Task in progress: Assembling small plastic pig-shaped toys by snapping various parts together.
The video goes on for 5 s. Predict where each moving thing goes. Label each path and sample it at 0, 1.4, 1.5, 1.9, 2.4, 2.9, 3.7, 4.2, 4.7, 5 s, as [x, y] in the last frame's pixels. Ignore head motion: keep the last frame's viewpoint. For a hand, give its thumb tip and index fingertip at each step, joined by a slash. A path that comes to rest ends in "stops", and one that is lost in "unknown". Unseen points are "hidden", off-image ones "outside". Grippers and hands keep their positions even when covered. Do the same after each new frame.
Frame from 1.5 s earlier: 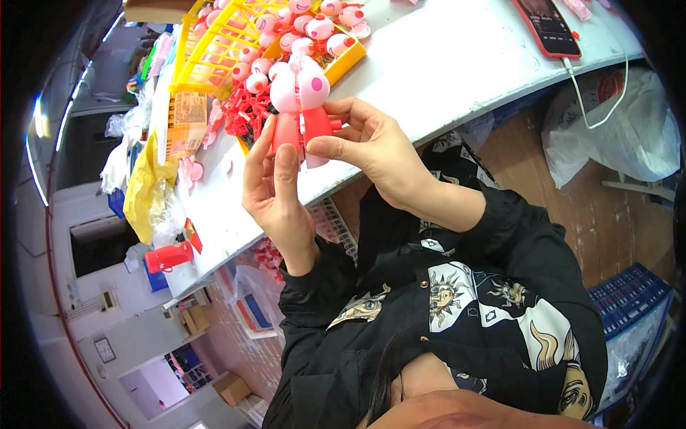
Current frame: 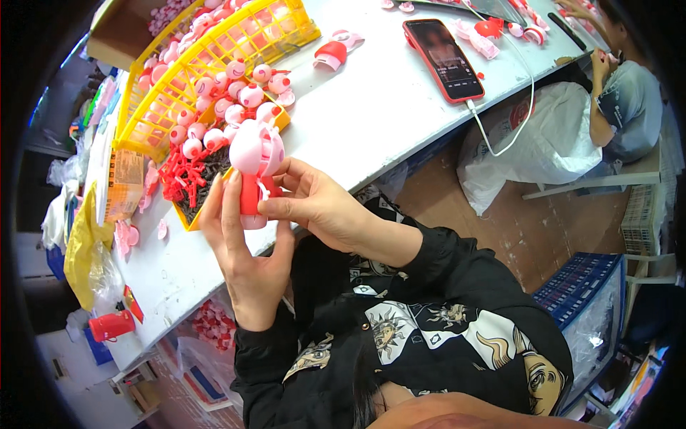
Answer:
pink and red pig toy front half with face and arms: [268, 175] [355, 311] [348, 293] [338, 286] [309, 286] [268, 270] [265, 235] [290, 237] [289, 229] [288, 218]
pink and red pig toy back shell: [248, 175] [348, 302] [338, 289] [325, 286] [289, 285] [248, 271] [243, 236] [265, 230] [269, 221] [258, 223]
left hand: [268, 215]/[234, 178] [355, 328]/[336, 301] [350, 312]/[323, 296] [344, 305]/[317, 298] [298, 322]/[303, 284] [277, 309]/[244, 268] [256, 285]/[255, 234] [274, 281]/[278, 228] [269, 269]/[283, 218] [240, 261]/[257, 209]
right hand: [262, 207]/[255, 176] [372, 311]/[358, 280] [357, 297]/[348, 264] [342, 312]/[321, 267] [321, 332]/[280, 263] [283, 283]/[250, 260] [277, 275]/[257, 234] [290, 259]/[273, 240] [289, 251]/[268, 225] [289, 244]/[271, 222]

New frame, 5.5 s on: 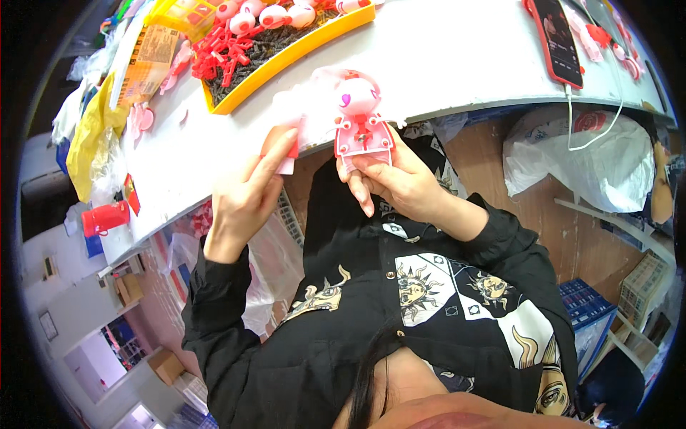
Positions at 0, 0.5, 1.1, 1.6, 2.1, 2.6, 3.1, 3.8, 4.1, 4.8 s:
pink and red pig toy front half with face and arms: [360, 118] [358, 128] [345, 132] [352, 148] [360, 133] [293, 122] [268, 131] [270, 127] [268, 128] [275, 111]
pink and red pig toy back shell: [287, 124] [285, 115] [285, 115] [285, 115] [288, 112] [214, 134] [194, 144] [206, 139] [213, 135] [233, 113]
left hand: [265, 173]/[290, 130] [270, 171]/[272, 122] [322, 173]/[312, 168] [311, 185]/[304, 178] [305, 137]/[282, 108] [235, 190]/[203, 131] [233, 192]/[184, 137] [243, 190]/[194, 134] [247, 187]/[195, 133] [235, 161]/[217, 111]
right hand: [360, 159]/[345, 126] [358, 163]/[345, 138] [335, 182]/[331, 136] [359, 182]/[328, 145] [371, 160]/[347, 122] [294, 170]/[280, 119] [276, 177]/[266, 117] [277, 175]/[268, 116] [278, 173]/[268, 115] [280, 151]/[276, 108]

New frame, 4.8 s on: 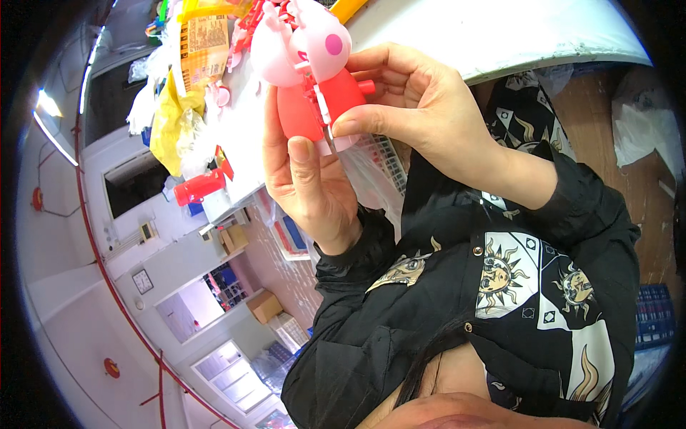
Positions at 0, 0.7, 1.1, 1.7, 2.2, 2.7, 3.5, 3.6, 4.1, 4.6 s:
pink and red pig toy front half with face and arms: [331, 77] [347, 59] [414, 154] [459, 231] [452, 210] [469, 176] [445, 222] [442, 223] [449, 228] [454, 226]
pink and red pig toy back shell: [289, 86] [312, 64] [400, 141] [453, 219] [445, 199] [444, 203] [442, 208] [437, 211] [446, 215] [453, 214]
left hand: [292, 144]/[269, 89] [336, 116]/[286, 69] [417, 182]/[381, 138] [453, 250]/[446, 214] [444, 226]/[439, 197] [470, 192]/[471, 168] [429, 229]/[423, 199] [427, 232]/[421, 205] [450, 241]/[444, 217] [454, 236]/[449, 216]
right hand: [343, 125]/[336, 73] [349, 105]/[344, 58] [433, 174]/[428, 90] [469, 235]/[460, 205] [462, 203]/[452, 178] [477, 130]/[455, 131] [455, 226]/[450, 197] [461, 232]/[455, 199] [467, 237]/[456, 200] [469, 234]/[459, 203]

